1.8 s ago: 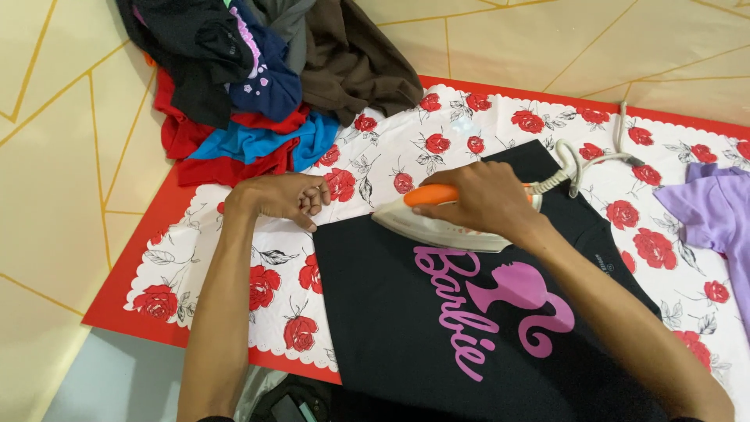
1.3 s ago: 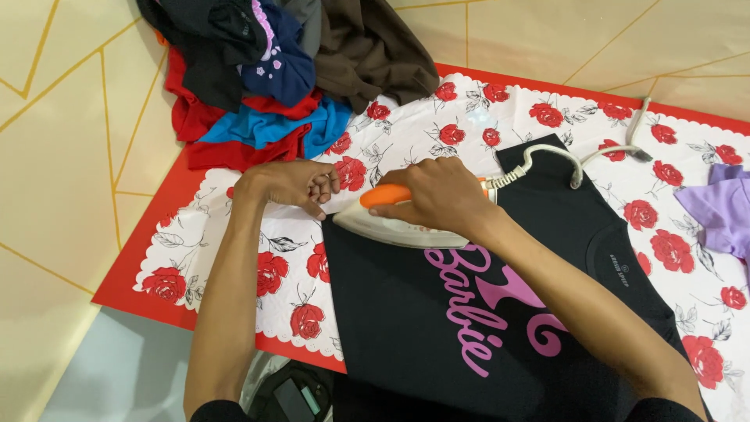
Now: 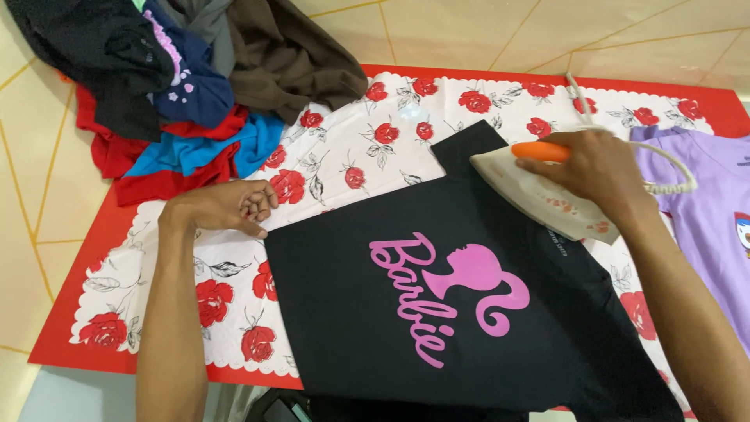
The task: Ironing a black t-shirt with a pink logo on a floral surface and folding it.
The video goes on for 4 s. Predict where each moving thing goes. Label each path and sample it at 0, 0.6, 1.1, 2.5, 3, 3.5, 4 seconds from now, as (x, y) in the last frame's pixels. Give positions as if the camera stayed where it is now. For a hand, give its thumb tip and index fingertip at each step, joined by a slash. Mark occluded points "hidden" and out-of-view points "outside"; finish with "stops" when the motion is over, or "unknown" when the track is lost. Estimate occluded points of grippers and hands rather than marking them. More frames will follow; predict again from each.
white and orange iron: (545, 190) (515, 160) (503, 144) (468, 216) (443, 285) (480, 226) (450, 237)
black Barbie t-shirt: (451, 287) (451, 287) (449, 285) (451, 287) (449, 317) (452, 290) (447, 300)
right hand: (522, 164)/(543, 144) (488, 143)/(501, 125) (475, 131)/(489, 111) (433, 195)/(447, 174) (427, 285)/(424, 253) (447, 194)/(467, 176) (418, 225)/(426, 199)

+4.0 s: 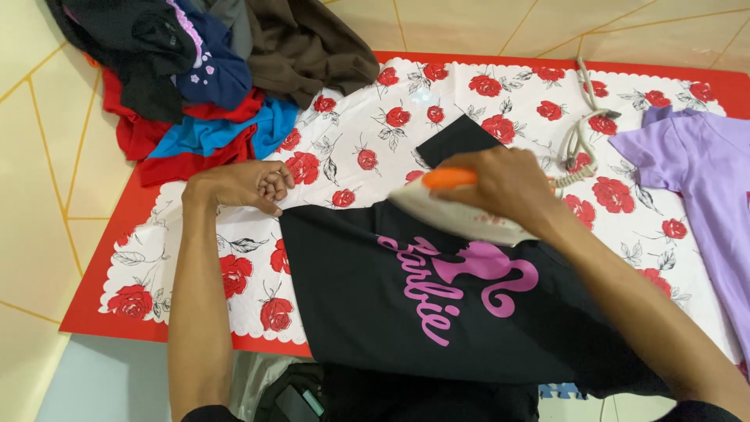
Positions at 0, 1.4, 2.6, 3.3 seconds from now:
white and orange iron: (463, 209) (625, 15) (619, 21) (619, 21)
black Barbie t-shirt: (459, 275) (452, 263) stops
left hand: (277, 216)/(292, 190) (281, 220)/(295, 199) (403, 175)/(408, 150) (481, 113)/(488, 101)
right hand: (432, 196)/(440, 173) outside/(648, 17) (562, 278)/(588, 222) (601, 289)/(594, 283)

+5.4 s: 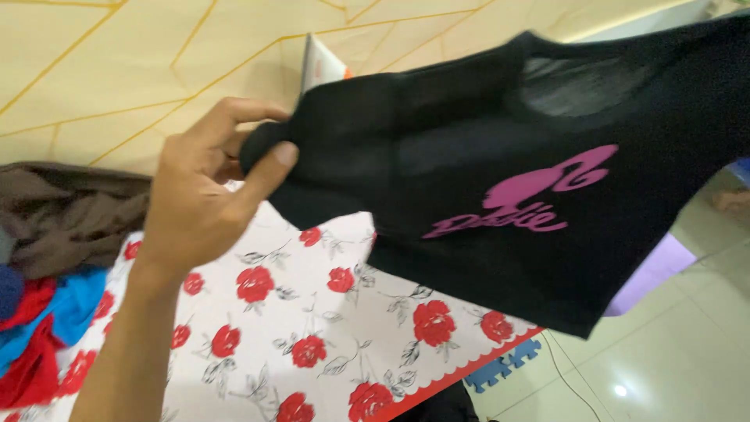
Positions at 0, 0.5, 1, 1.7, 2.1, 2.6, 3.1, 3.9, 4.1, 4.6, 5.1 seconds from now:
black Barbie t-shirt: (510, 193) outside (523, 109) (521, 141) (536, 149) (562, 149) (602, 177) (576, 190) (453, 176) stops
left hand: (291, 151)/(287, 121) (495, 101)/(508, 61) (394, 123)/(394, 110) (488, 224)/(512, 218) (506, 245)/(530, 248) (577, 268)/(589, 259) (612, 335)/(622, 310) (336, 229)/(335, 202) (219, 223)/(208, 196) outside outside

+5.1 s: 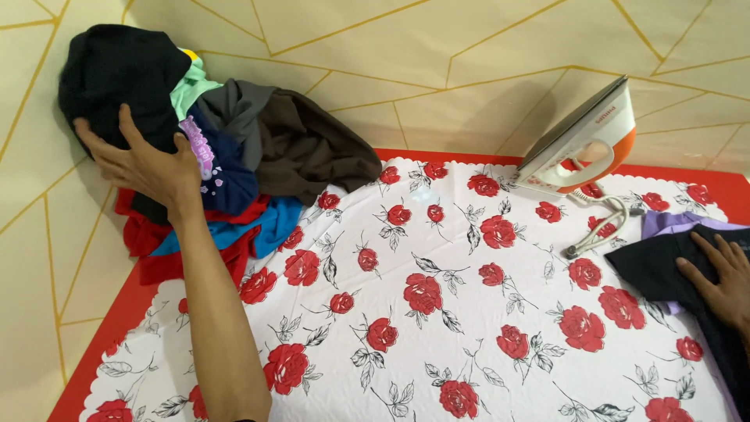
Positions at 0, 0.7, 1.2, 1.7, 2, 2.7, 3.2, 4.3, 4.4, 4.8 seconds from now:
plain black t-shirt: (123, 94) (220, 72) (421, 206) (480, 232) (477, 213) (455, 181) (490, 273) (447, 295) (450, 293) (452, 300)
left hand: (175, 137)/(130, 108) (234, 98)/(180, 52) (419, 157)/(432, 139) (430, 214)/(451, 162) (429, 193)/(440, 179) (351, 108)/(360, 121) (331, 173)/(344, 175) (375, 170)/(369, 172) (381, 179)/(381, 172) (400, 319)/(397, 311)
right hand: (681, 262)/(692, 233) (694, 256)/(705, 230) (526, 217)/(511, 171) (497, 209)/(496, 203) (517, 210)/(520, 206) (568, 167)/(577, 158) (703, 274)/(679, 269) (492, 217)/(496, 209) (468, 225)/(468, 219) (443, 251)/(439, 239)

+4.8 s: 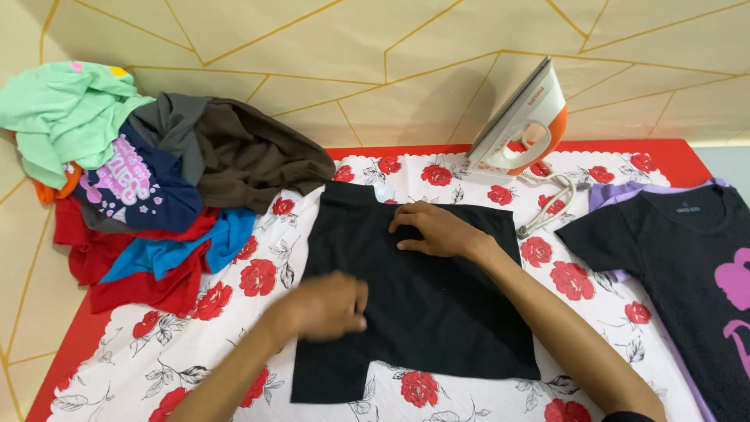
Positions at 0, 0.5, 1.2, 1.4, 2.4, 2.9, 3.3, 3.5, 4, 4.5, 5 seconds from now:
white and orange iron: (523, 124) (523, 124) (523, 124) (523, 124) (523, 124) (523, 124) (523, 124) (523, 123) (519, 128) (445, 241) (444, 229)
plain black t-shirt: (408, 295) (394, 320) (397, 318) (397, 308) (399, 304) (411, 307) (410, 307) (411, 310) stops
left hand: (358, 321)/(356, 313) outside/(305, 400) (407, 258)/(376, 228) (416, 259)/(400, 217) (468, 412)/(487, 351) (312, 264)/(307, 234) (274, 280)/(261, 281) (268, 279)/(252, 290) (279, 281)/(252, 288) (279, 284)/(258, 287) (275, 287)/(259, 286)
right hand: (398, 246)/(394, 234) (446, 236)/(465, 248) (494, 198)/(489, 190) (510, 194)/(504, 183) (428, 234)/(417, 204) (452, 217)/(455, 196) (532, 128)/(574, 121) (533, 118)/(552, 116) (532, 114)/(541, 125) (415, 237)/(437, 219) (413, 219)/(437, 198)

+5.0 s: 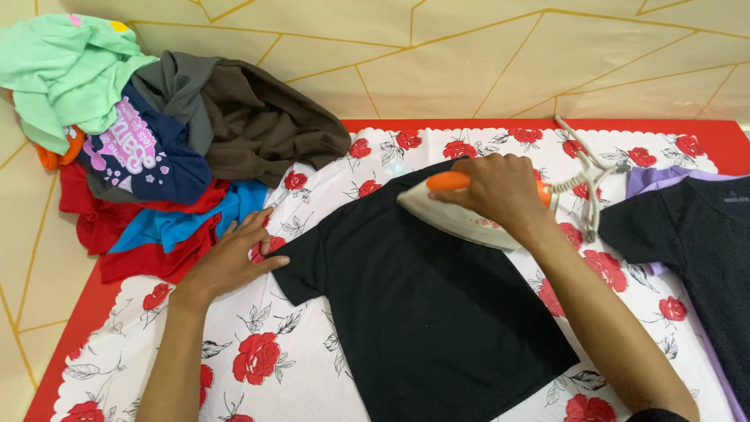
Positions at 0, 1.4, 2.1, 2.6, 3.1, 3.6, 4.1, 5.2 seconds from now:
white and orange iron: (469, 211) (501, 190) (462, 202) (454, 206) (451, 222) (437, 248) (406, 245) (397, 238)
left hand: (285, 264)/(269, 261) (282, 263)/(269, 260) (281, 264)/(268, 260) (273, 255)/(268, 259) (268, 255)/(269, 258) stops
right hand: (434, 198)/(460, 177) (470, 167)/(496, 151) (430, 177)/(441, 162) (425, 192)/(432, 174) (413, 217)/(418, 196) (401, 241)/(404, 216) (367, 235)/(372, 214) (355, 228)/(362, 207)

